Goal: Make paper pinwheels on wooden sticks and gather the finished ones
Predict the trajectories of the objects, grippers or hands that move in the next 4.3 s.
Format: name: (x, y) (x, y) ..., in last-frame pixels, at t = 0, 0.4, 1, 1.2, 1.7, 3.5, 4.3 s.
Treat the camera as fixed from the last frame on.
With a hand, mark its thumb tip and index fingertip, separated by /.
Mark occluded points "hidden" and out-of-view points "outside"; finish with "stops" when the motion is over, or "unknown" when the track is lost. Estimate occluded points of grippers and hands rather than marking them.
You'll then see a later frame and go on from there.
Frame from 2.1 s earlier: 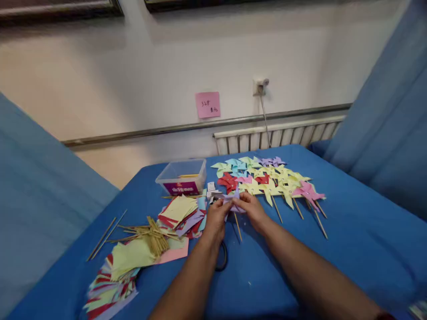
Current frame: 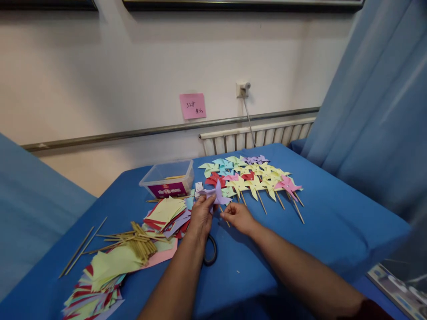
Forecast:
purple paper pinwheel on a wooden stick: (218, 196) (241, 187) (249, 192) stops
yellow pinwheel paper sheet: (166, 210) (166, 210) (166, 210) (166, 210) (166, 210) (173, 208) (216, 188)
left hand: (218, 195)/(213, 195) (215, 192)/(215, 193) (218, 195)/(217, 195) (219, 196)/(218, 195) (211, 196)/(206, 194) (169, 215)/(167, 219) (206, 193)/(206, 194)
right hand: (219, 214)/(226, 217) (242, 203)/(246, 210) (256, 205)/(259, 211) (256, 203)/(260, 210) (209, 211)/(213, 218) (207, 225)/(207, 228) (236, 180)/(217, 192)

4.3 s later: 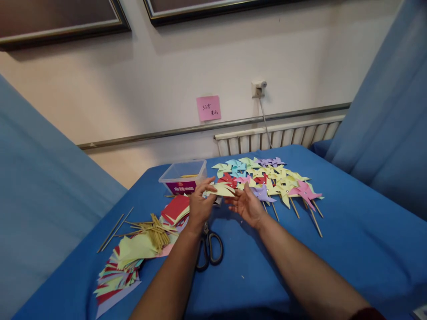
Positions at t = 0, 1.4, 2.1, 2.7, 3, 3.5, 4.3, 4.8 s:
yellow pinwheel paper sheet: (223, 189) (212, 194) (217, 196) (218, 197) (218, 197) (218, 197) (223, 205) (223, 209)
left hand: (215, 193)/(214, 194) (215, 195)/(214, 190) (221, 198)/(221, 193) (224, 200)/(224, 194) (225, 202)/(225, 193) (227, 203)/(226, 193) (225, 211)/(225, 200) (225, 216)/(226, 203)
right hand: (245, 182)/(226, 193) (233, 200)/(232, 190) (227, 203)/(226, 206) (229, 203)/(230, 206) (230, 202)/(230, 206) (229, 203)/(230, 207) (236, 192)/(237, 188) (225, 212)/(227, 203)

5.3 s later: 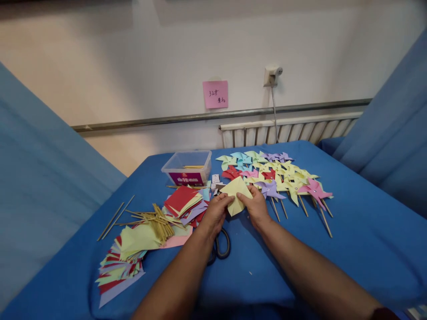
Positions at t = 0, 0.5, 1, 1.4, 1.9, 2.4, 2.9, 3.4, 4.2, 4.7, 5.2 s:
yellow pinwheel paper sheet: (236, 195) (223, 188) (226, 189) (227, 189) (227, 189) (229, 190) (230, 191) (229, 191) (235, 199) (238, 197) (239, 196)
left hand: (236, 198)/(233, 200) (224, 191)/(222, 190) (226, 192)/(222, 193) (227, 192)/(225, 190) (228, 193)/(225, 193) (234, 196)/(230, 198) (236, 198)/(230, 201) (237, 198)/(230, 202) (234, 203)/(229, 205) (235, 202)/(233, 202) (238, 199)/(237, 194)
right hand: (238, 194)/(241, 190) (239, 201)/(236, 185) (237, 203)/(228, 199) (237, 205)/(227, 203) (232, 204)/(231, 204) (238, 196)/(240, 200) (238, 197)/(240, 201) (238, 196)/(240, 201) (239, 193)/(241, 187) (236, 198)/(240, 189) (237, 194)/(242, 189)

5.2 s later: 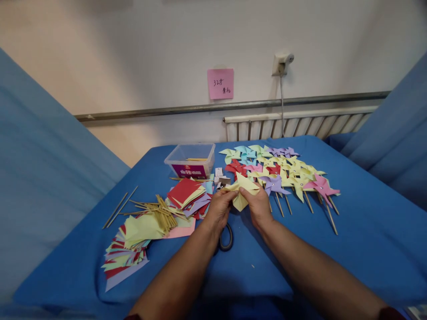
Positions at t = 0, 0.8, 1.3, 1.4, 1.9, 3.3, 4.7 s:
yellow pinwheel paper sheet: (242, 189) (230, 187) (235, 187) (235, 187) (236, 188) (237, 192) (224, 185)
left hand: (241, 192)/(240, 188) (227, 188)/(227, 182) (235, 191)/(234, 188) (236, 191)/(235, 189) (238, 192)/(236, 190) (236, 195)/(233, 196) (221, 185)/(220, 180)
right hand: (240, 188)/(245, 182) (234, 200)/(230, 198) (236, 192)/(240, 198) (237, 191)/(241, 197) (237, 190)/(241, 196) (237, 192)/(241, 186) (236, 196)/(236, 178)

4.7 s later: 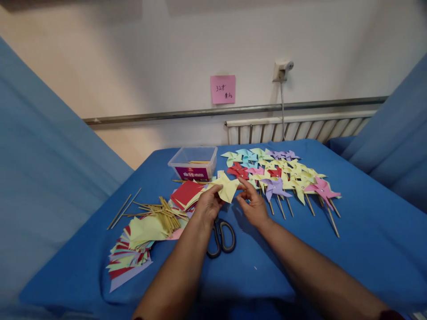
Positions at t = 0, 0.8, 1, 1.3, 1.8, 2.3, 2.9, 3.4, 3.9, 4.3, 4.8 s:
yellow pinwheel paper sheet: (227, 187) (233, 190) (234, 190) (235, 190) (236, 190) (237, 191) (235, 190) (233, 189) (235, 189) stops
left hand: (224, 186)/(223, 182) (235, 192)/(235, 187) (236, 192)/(236, 189) (238, 192)/(236, 189) (239, 194)/(239, 190) (241, 195)/(240, 190) (239, 194)/(238, 189) (232, 190)/(230, 185) (237, 193)/(235, 187) stops
right hand: (238, 198)/(238, 180) (238, 195)/(240, 198) (240, 193)/(242, 196) (240, 193)/(242, 195) (243, 190)/(242, 190) (242, 190)/(242, 191) (243, 189)/(242, 190) (238, 198)/(238, 194) (240, 193)/(241, 197) stops

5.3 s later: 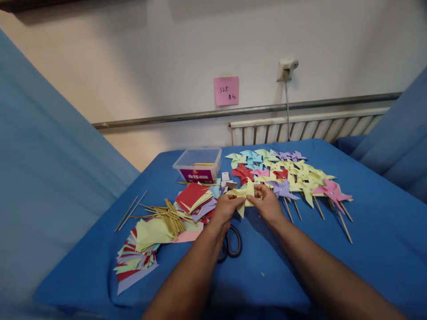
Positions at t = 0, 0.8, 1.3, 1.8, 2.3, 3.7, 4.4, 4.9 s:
yellow pinwheel paper sheet: (244, 196) (216, 181) (217, 180) (222, 181) (222, 181) (221, 180) (224, 181) (225, 182)
left hand: (247, 201)/(246, 198) (219, 183)/(216, 183) (219, 184)/(217, 183) (223, 185)/(222, 185) (223, 185)/(222, 185) (223, 183)/(221, 184) (225, 184)/(223, 184) (226, 184)/(225, 184)
right hand: (246, 195)/(251, 188) (240, 199)/(237, 198) (229, 196)/(228, 197) (231, 198)/(228, 197) (233, 199)/(230, 196) (233, 201)/(231, 200) (238, 215)/(234, 215) (237, 213)/(237, 215)

